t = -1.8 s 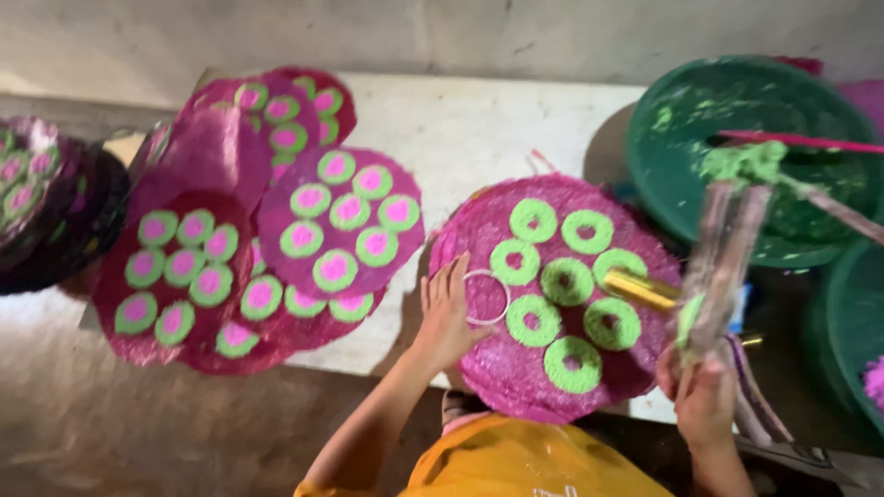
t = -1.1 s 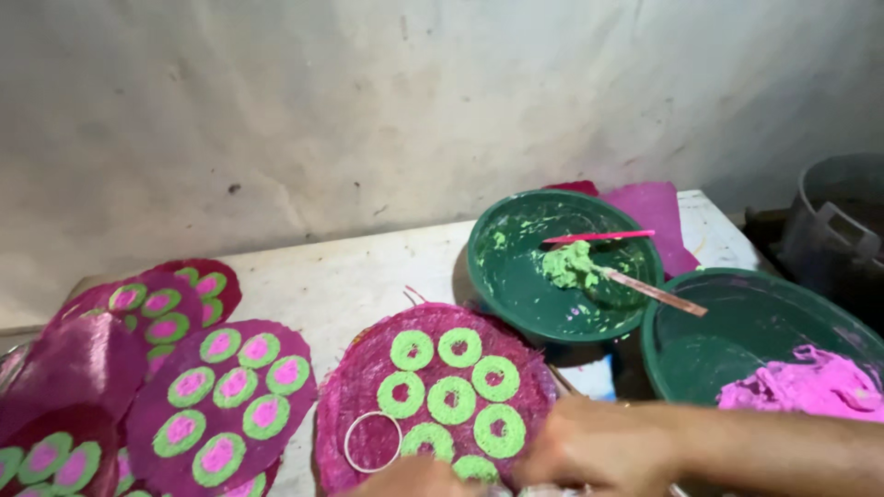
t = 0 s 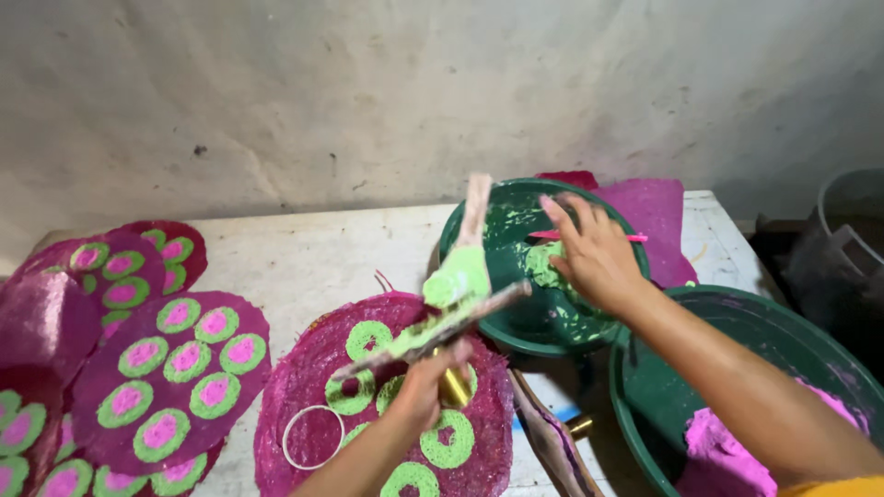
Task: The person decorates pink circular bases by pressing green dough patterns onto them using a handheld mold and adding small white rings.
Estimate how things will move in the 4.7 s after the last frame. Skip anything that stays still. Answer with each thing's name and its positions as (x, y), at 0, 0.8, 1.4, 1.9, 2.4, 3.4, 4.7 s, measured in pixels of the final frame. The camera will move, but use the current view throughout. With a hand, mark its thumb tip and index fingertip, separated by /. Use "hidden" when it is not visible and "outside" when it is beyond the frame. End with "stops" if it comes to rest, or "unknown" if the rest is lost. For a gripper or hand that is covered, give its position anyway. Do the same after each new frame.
wooden dough press with brass nozzle, green-stained: (439, 324) (495, 297) (438, 257) (379, 363) (246, 395) (274, 387) (241, 414)
wooden spatula with green dough: hidden (569, 261) (576, 303) (487, 324) (314, 391) (336, 374) (293, 437)
left hand: (462, 352)/(468, 356) (513, 304)/(499, 283) (458, 267)/(438, 245) (391, 380)/(378, 341) (263, 401)/(238, 375) (284, 400)/(243, 357) (251, 434)/(243, 394)
right hand: (557, 273)/(553, 223) (572, 281)/(572, 280) (590, 309)/(581, 309) (455, 360)/(444, 346) (348, 417)/(333, 389) (325, 396)/(325, 383) (267, 456)/(258, 439)

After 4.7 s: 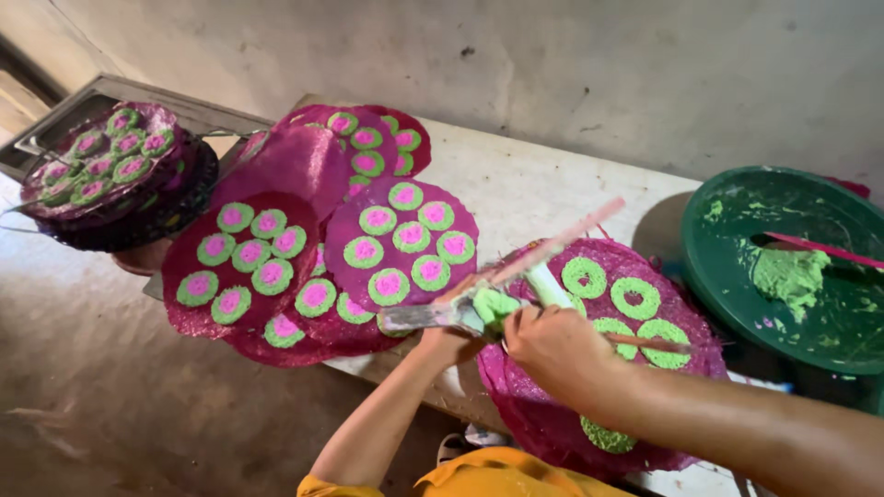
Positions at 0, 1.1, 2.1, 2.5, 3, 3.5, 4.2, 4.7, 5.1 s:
wooden dough press with brass nozzle, green-stained: (490, 298) (477, 248) (533, 261) (634, 340) (581, 377) (577, 351) (580, 327) (544, 319) (557, 316)
wooden spatula with green dough: (587, 333) (539, 313) (863, 341) (866, 360) stops
left hand: (498, 317)/(494, 283) (490, 261)/(467, 222) (553, 299)/(546, 279) (618, 383)/(631, 348) (575, 400)/(574, 375) (586, 372)/(597, 363) (476, 254)/(500, 244) (446, 253)/(464, 256) (466, 250)/(484, 255)
right hand: (546, 339)/(538, 322) (550, 328)/(541, 301) (818, 310)/(843, 295) (795, 299)/(795, 219) (651, 419)/(671, 380) (616, 379)/(623, 311) (640, 333)/(631, 379) (584, 322)/(598, 382) (594, 321)/(612, 369)

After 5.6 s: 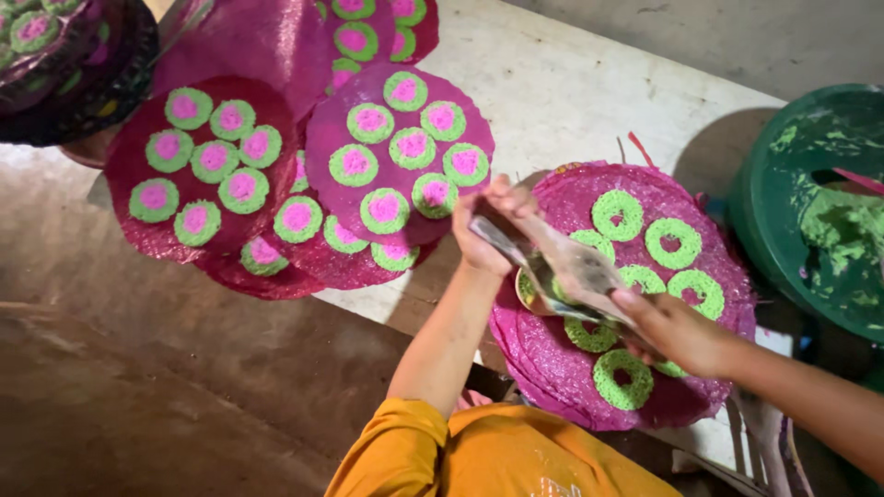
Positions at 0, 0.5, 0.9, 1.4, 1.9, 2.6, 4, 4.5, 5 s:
wooden dough press with brass nozzle, green-stained: (569, 276) (741, 336) (758, 284) (550, 95) (557, 104) stops
wooden dough press with brass nozzle, pink-stained: (762, 421) (762, 421) (762, 421) (762, 421) (762, 421) outside (625, 259) (717, 263) (781, 343)
small white ring: (539, 287) (549, 290) (499, 265) (456, 302) (462, 295) (469, 300) stops
left hand: (476, 183)/(504, 197) (546, 328)/(548, 241) (504, 310)/(482, 221) (463, 328)/(444, 267) (471, 325)/(454, 264) (657, 347)/(678, 303) (577, 201)/(577, 196) (546, 284)/(580, 257) (564, 295)/(582, 286)
right hand: (625, 294)/(636, 339) (812, 423)/(710, 367) (784, 362)/(709, 308) (531, 126)/(575, 123) (706, 273)/(767, 251) outside/(844, 486) (673, 288)/(651, 313) (744, 306)/(693, 323) (804, 409)/(721, 391)

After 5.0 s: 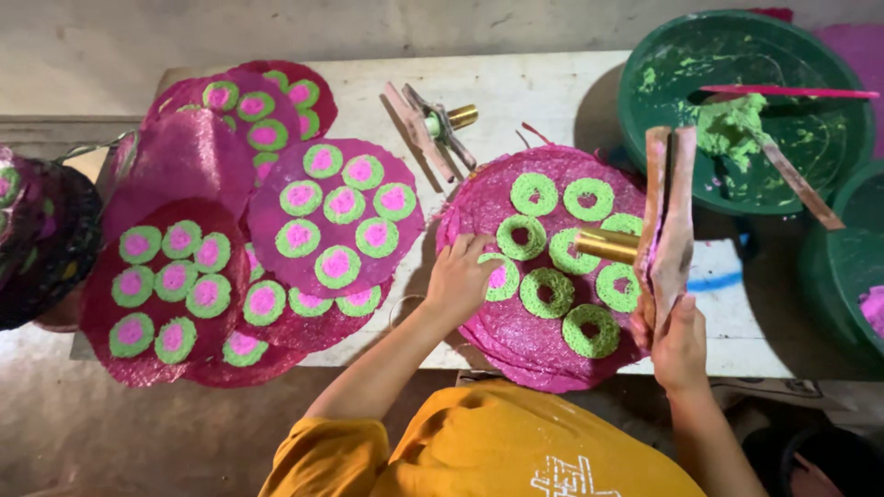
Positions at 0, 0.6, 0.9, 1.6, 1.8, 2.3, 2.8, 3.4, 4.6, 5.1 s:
wooden dough press with brass nozzle, pink-stained: (660, 248) (622, 257) (617, 253) (616, 260) (612, 263) (653, 264) (756, 362) (658, 232) (700, 257) (768, 221)
left hand: (487, 276)/(500, 264) (537, 289)/(554, 241) (589, 307)/(621, 271) (591, 291)/(598, 251) (583, 291)/(597, 245) (588, 291)/(591, 231) (744, 405)/(783, 379) (686, 289)/(719, 271) (715, 298)/(721, 294) (802, 249)/(792, 245)
right hand: (699, 297)/(644, 311) (663, 289)/(610, 325) (646, 289)/(614, 346) (640, 298)/(604, 336) (630, 304)/(590, 337) (668, 307)/(628, 321) (882, 414)/(880, 365) outside outside outside

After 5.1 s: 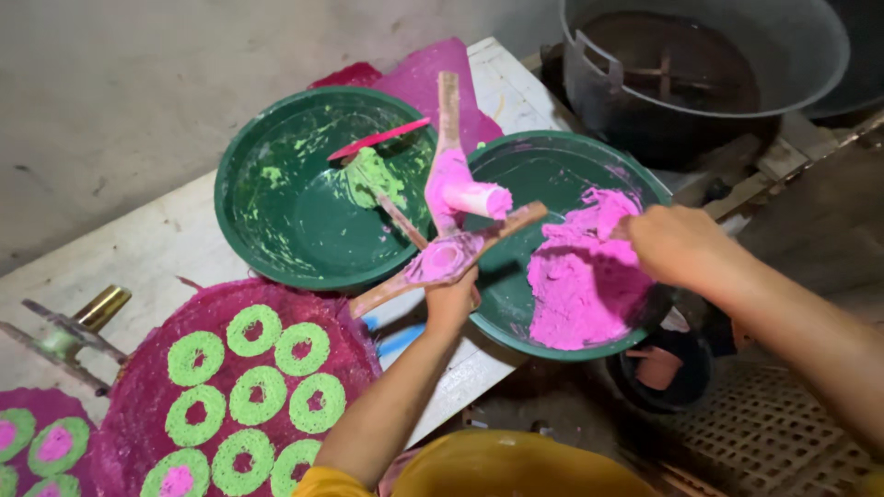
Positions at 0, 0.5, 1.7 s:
wooden dough press with brass nozzle, pink-stained: (447, 254) (453, 256) (423, 333)
wooden spatula with pink dough: (622, 232) hidden (525, 290)
left hand: (475, 267)/(470, 265) (482, 247)/(468, 239) (441, 347)/(432, 330)
right hand: (645, 252)/(625, 241) (573, 276)/(578, 277) (483, 340)/(470, 328)

